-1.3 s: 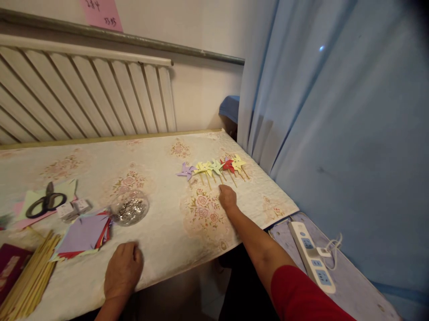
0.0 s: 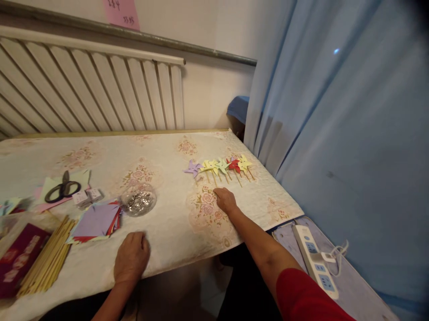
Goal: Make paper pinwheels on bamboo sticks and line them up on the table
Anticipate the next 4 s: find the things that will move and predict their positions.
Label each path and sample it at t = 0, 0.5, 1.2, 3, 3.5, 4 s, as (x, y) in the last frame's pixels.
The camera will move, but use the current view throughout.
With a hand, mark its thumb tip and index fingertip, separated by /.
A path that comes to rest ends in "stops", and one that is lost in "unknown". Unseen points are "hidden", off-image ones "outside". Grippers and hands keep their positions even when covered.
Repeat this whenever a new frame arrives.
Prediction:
purple paper square: (96, 220) (96, 220) (96, 220) (91, 227) (97, 219) (97, 209)
right hand: (218, 195)/(213, 193) (209, 204)/(204, 201) (187, 220)/(181, 217) (94, 240)/(97, 234) (101, 228)/(104, 228) (97, 209)/(101, 211)

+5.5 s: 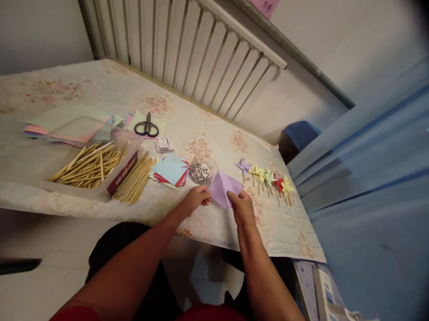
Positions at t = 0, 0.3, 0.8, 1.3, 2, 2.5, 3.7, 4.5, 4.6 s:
purple paper square: (225, 189) (227, 191) (229, 193) (228, 193) (229, 194) (228, 195) (215, 206) (218, 209) (218, 209)
left hand: (213, 194)/(209, 197) (215, 196)/(212, 201) (215, 199)/(213, 202) (217, 199)/(212, 202) (216, 205)/(212, 204) (215, 204)/(211, 205) (210, 193)/(207, 198) stops
right hand: (228, 192)/(228, 189) (226, 192)/(230, 190) (230, 192)/(233, 190) (228, 193)/(231, 193) (230, 194)/(232, 194) (228, 195)/(230, 195) (217, 206)/(216, 205) (219, 208)/(218, 208) (220, 208)/(219, 208)

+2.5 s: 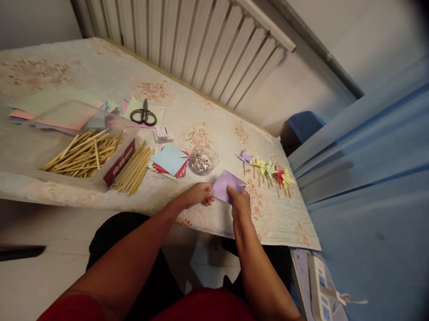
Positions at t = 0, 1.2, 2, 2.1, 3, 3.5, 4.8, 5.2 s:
purple paper square: (228, 186) (215, 197) (218, 199) (218, 200) (220, 206) (226, 207) stops
left hand: (215, 195)/(211, 195) (210, 184)/(207, 189) (209, 185)/(211, 188) (209, 183)/(211, 187) (206, 187)/(208, 186) (218, 218)/(224, 208) (217, 218)/(222, 205) (216, 219)/(221, 206)
right hand: (228, 186)/(230, 186) (217, 197)/(216, 196) (219, 199)/(218, 198) (220, 199)/(219, 199) (228, 203)/(227, 202) (232, 186)/(231, 177) (215, 231)/(221, 209) (223, 236)/(226, 218)

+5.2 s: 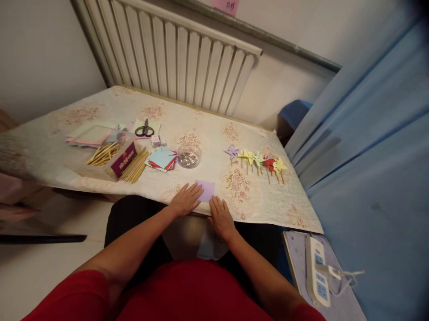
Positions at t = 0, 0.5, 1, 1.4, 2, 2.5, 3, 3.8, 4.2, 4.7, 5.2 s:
purple paper square: (205, 191) (205, 191) (205, 191) (205, 191) (205, 191) (205, 191) (205, 191) (202, 192) (199, 197) stops
left hand: (200, 201)/(205, 191) (201, 185)/(203, 176) (206, 190)/(207, 181) (206, 190)/(208, 181) (206, 191)/(208, 181) (199, 195)/(198, 182) (185, 202)/(186, 191) (182, 203)/(185, 195) (188, 195)/(189, 191) (194, 196)/(192, 198) (189, 206)/(189, 187)
right hand: (209, 217)/(209, 200) (205, 208)/(209, 192) (204, 213)/(206, 196) (204, 205)/(206, 189) (204, 198)/(209, 184) (210, 202)/(216, 188) (216, 199)/(220, 191) (211, 187)/(213, 188) (207, 192)/(211, 192) (202, 197)/(201, 193) (202, 199)/(203, 193)

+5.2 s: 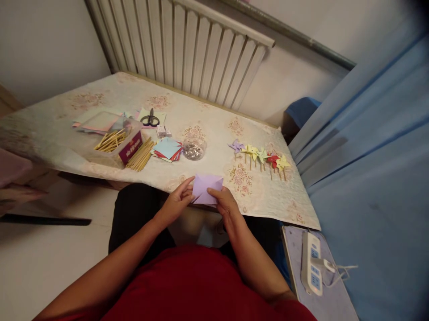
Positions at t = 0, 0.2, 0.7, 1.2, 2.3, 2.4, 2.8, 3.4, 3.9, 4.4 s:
purple paper square: (206, 189) (205, 189) (203, 190) (202, 189) (201, 191) (201, 191) (200, 189) (199, 190) (198, 198) (200, 203)
left hand: (195, 196)/(194, 177) (195, 198)/(199, 185) (197, 200)/(198, 202) (198, 195)/(194, 198) (196, 194)/(193, 198) (196, 194)/(193, 198) (200, 194)/(193, 188) (197, 195)/(196, 190) (195, 200)/(197, 194) (196, 204)/(197, 200)
right hand: (207, 189)/(207, 184) (205, 190)/(206, 185) (203, 192)/(203, 187) (201, 193)/(201, 192) (201, 194)/(200, 194) (200, 194)/(200, 194) (201, 192)/(201, 194) (199, 194)/(199, 194) (203, 195)/(203, 197) (202, 203)/(202, 205)

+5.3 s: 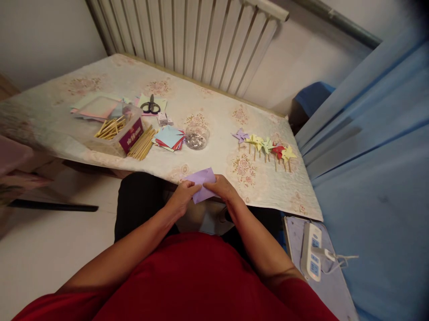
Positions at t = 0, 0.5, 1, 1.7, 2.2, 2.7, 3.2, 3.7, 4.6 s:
right hand: (204, 185)/(202, 185) (208, 179)/(208, 181) (208, 200)/(202, 192) (205, 188)/(204, 192) (205, 187)/(204, 192) (205, 187)/(204, 191) (221, 178)/(223, 178) (204, 187)/(202, 185) (206, 179)/(204, 178)

